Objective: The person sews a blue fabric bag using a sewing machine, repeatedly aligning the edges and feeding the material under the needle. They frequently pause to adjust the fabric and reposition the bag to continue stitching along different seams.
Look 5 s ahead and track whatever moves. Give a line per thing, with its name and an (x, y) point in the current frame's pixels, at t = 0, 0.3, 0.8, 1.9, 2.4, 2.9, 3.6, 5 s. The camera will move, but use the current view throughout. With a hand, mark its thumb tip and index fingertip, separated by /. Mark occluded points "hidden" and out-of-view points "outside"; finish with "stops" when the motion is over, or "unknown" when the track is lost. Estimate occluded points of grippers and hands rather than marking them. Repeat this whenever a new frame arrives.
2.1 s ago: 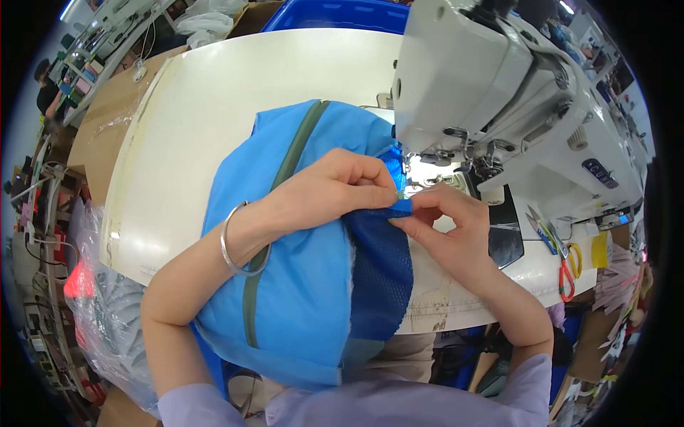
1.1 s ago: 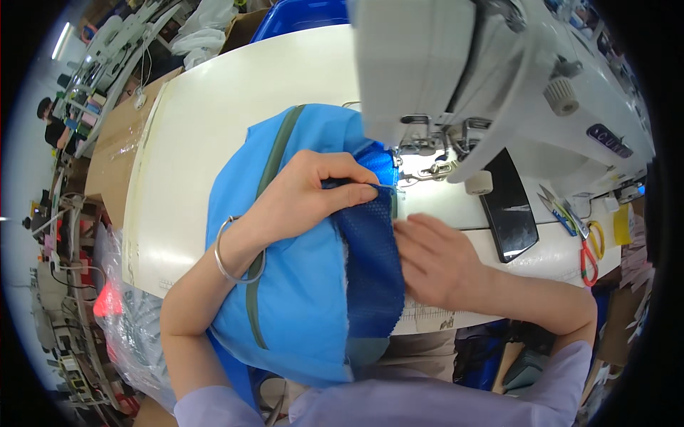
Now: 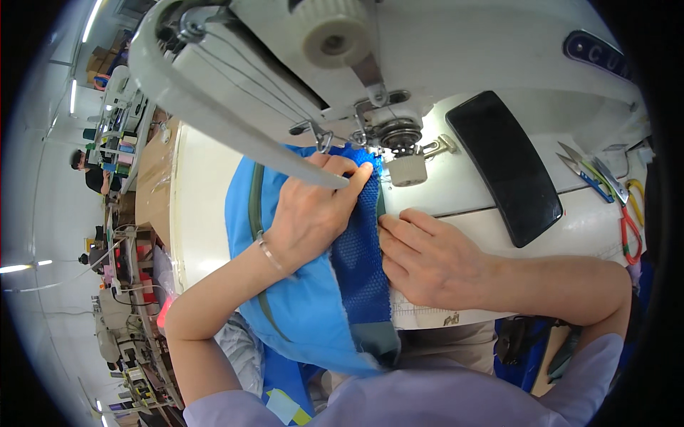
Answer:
blue fabric bag with green zipper: (313, 259) (309, 258) (308, 248) (316, 237) (315, 237) (312, 249) (305, 263) (313, 277)
left hand: (350, 188)/(367, 169) (347, 196)/(363, 178) (351, 199)/(372, 175) (366, 180)/(374, 168) (363, 178)/(375, 161) (353, 171)/(371, 156) (379, 241)/(371, 208) (331, 228)/(325, 205)
right hand: (398, 267)/(394, 251) (397, 269)/(392, 250) (398, 259)/(391, 233) (420, 236)/(404, 212) (415, 231)/(402, 211) (403, 277)/(394, 255) (344, 371)/(357, 362) (399, 263)/(402, 251)

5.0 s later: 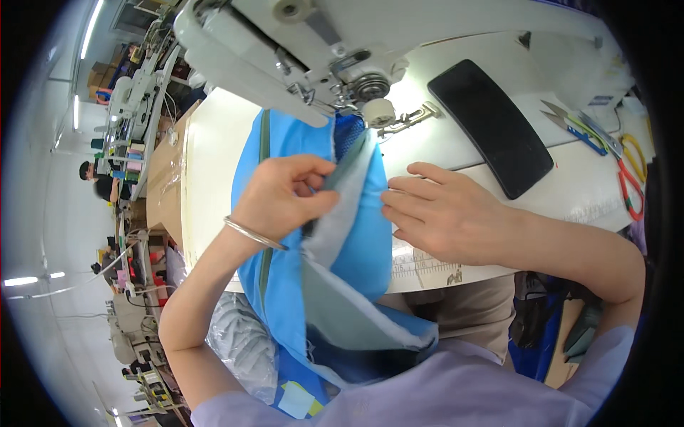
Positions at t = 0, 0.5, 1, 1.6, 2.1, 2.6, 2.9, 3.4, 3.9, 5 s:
blue fabric bag with green zipper: (318, 246) (317, 239) (314, 233) (306, 223) (310, 224) (309, 222) (311, 229) (315, 230) (311, 219) (313, 205)
left hand: (334, 197)/(328, 179) (355, 207)/(351, 193) (333, 192)/(333, 181) (352, 235)/(337, 228) (362, 245)/(348, 241) (377, 189)/(352, 196) (364, 165)/(348, 166) (378, 191)/(373, 177) (363, 200)/(375, 166) (359, 168)/(378, 145)
right hand: (400, 228)/(402, 216) (402, 198)/(396, 188) (387, 199)/(389, 197) (391, 194)/(385, 182) (393, 219)/(387, 202) (396, 244)/(393, 233) (396, 243)/(393, 231) (408, 245)/(400, 232) (412, 212)/(395, 193) (416, 188)/(399, 169)

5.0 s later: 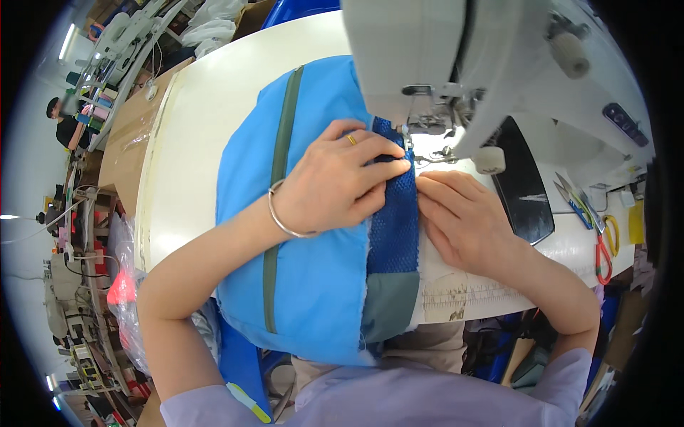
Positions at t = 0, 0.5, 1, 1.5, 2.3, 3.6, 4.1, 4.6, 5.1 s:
blue fabric bag with green zipper: (315, 213) (318, 238) (324, 236) (327, 237) (325, 241) (316, 226) (312, 218) stops
left hand: (375, 185)/(405, 167) (367, 179)/(394, 158) (367, 220)/(404, 209) (371, 228)/(390, 220) (381, 245)/(381, 243) (349, 231)/(393, 211) (358, 212)/(396, 201) (357, 167)/(393, 169) (365, 177)/(405, 166)
right hand: (429, 220)/(422, 198) (418, 268)/(412, 252) (407, 303)/(408, 295) (415, 245)/(407, 218) (407, 301)/(392, 282) (412, 269)/(408, 256) (421, 258)/(420, 243) (422, 239)/(417, 212) (413, 268)/(408, 249)

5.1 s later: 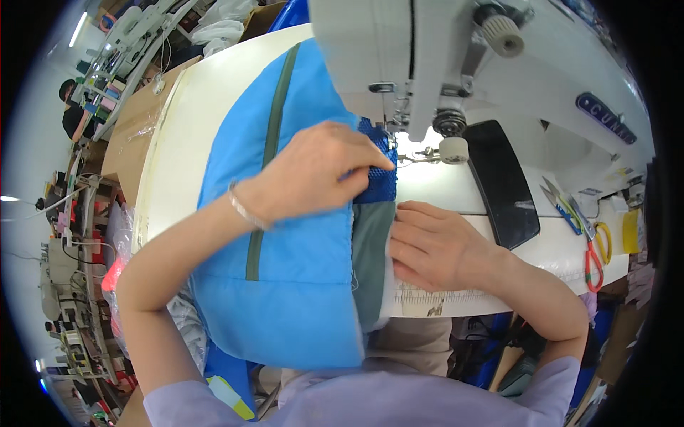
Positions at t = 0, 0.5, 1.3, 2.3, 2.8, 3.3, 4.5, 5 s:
blue fabric bag with green zipper: (296, 213) (297, 229) (293, 224) (291, 218) (292, 217) (288, 213) (288, 200) (288, 193)
left hand: (351, 175)/(389, 165) (340, 215)/(369, 204) (333, 229)/(368, 212) (327, 214)/(366, 203) (334, 218)/(369, 212) (340, 215)/(376, 205) (372, 186)/(386, 163) (371, 179)/(388, 159)
right hand: (395, 264)/(390, 245) (382, 272)/(379, 256) (399, 242)/(397, 224) (417, 217)/(396, 206) (402, 235)/(402, 219) (403, 247)/(402, 232) (408, 206)/(401, 179) (408, 207)/(402, 181)

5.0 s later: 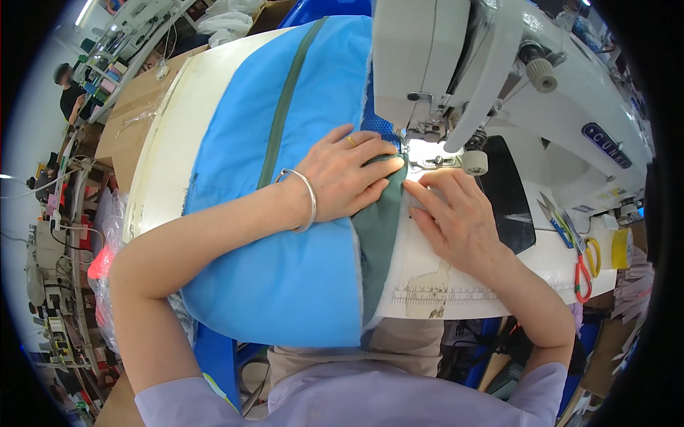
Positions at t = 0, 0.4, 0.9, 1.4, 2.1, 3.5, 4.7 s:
blue fabric bag with green zipper: (296, 190) (290, 188) (289, 186) (290, 206) (283, 253) (313, 247) (310, 249)
left hand: (379, 182)/(397, 164) (373, 177)/(396, 160) (372, 183)/(402, 161) (333, 257)/(364, 212) (301, 375)/(314, 365) (354, 195)/(374, 208) (340, 242)/(374, 238)
right hand: (414, 212)/(411, 187) (416, 212)/(411, 188) (415, 213)/(410, 190) (414, 205)/(412, 184) (320, 365)/(328, 339) (317, 384)/(337, 376) (326, 370)/(332, 376)

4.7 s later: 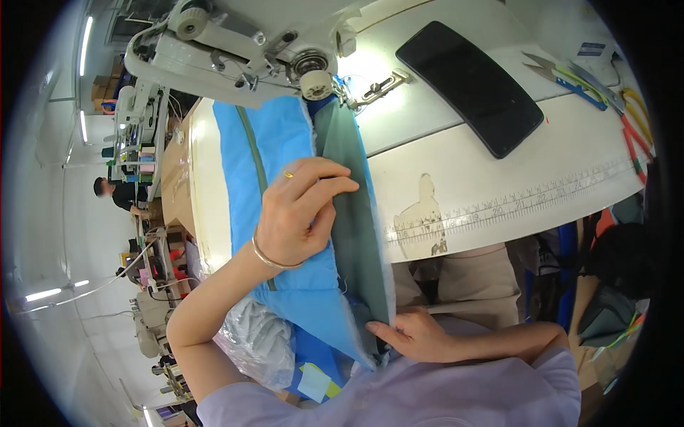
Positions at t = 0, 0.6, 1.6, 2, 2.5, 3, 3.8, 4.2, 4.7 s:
blue fabric bag with green zipper: (308, 222) (300, 209) (292, 188) (291, 195) (241, 274) (265, 259) (307, 206) (298, 217) (301, 215)
left hand: (326, 206)/(352, 191) (347, 204)/(367, 180) (330, 166)/(351, 149) (224, 197)/(238, 214) (166, 314)/(169, 299) (225, 205)/(230, 184) (276, 108)/(288, 99) (343, 160)/(358, 164) (351, 254)/(357, 247)
right hand: (368, 331)/(384, 336) (379, 325)/(393, 340) (410, 277)/(409, 292) (396, 227)/(405, 222) (331, 370)/(316, 364) (395, 269)/(398, 262) (364, 328)/(378, 330) (356, 342)/(383, 339) (359, 341)/(386, 338)

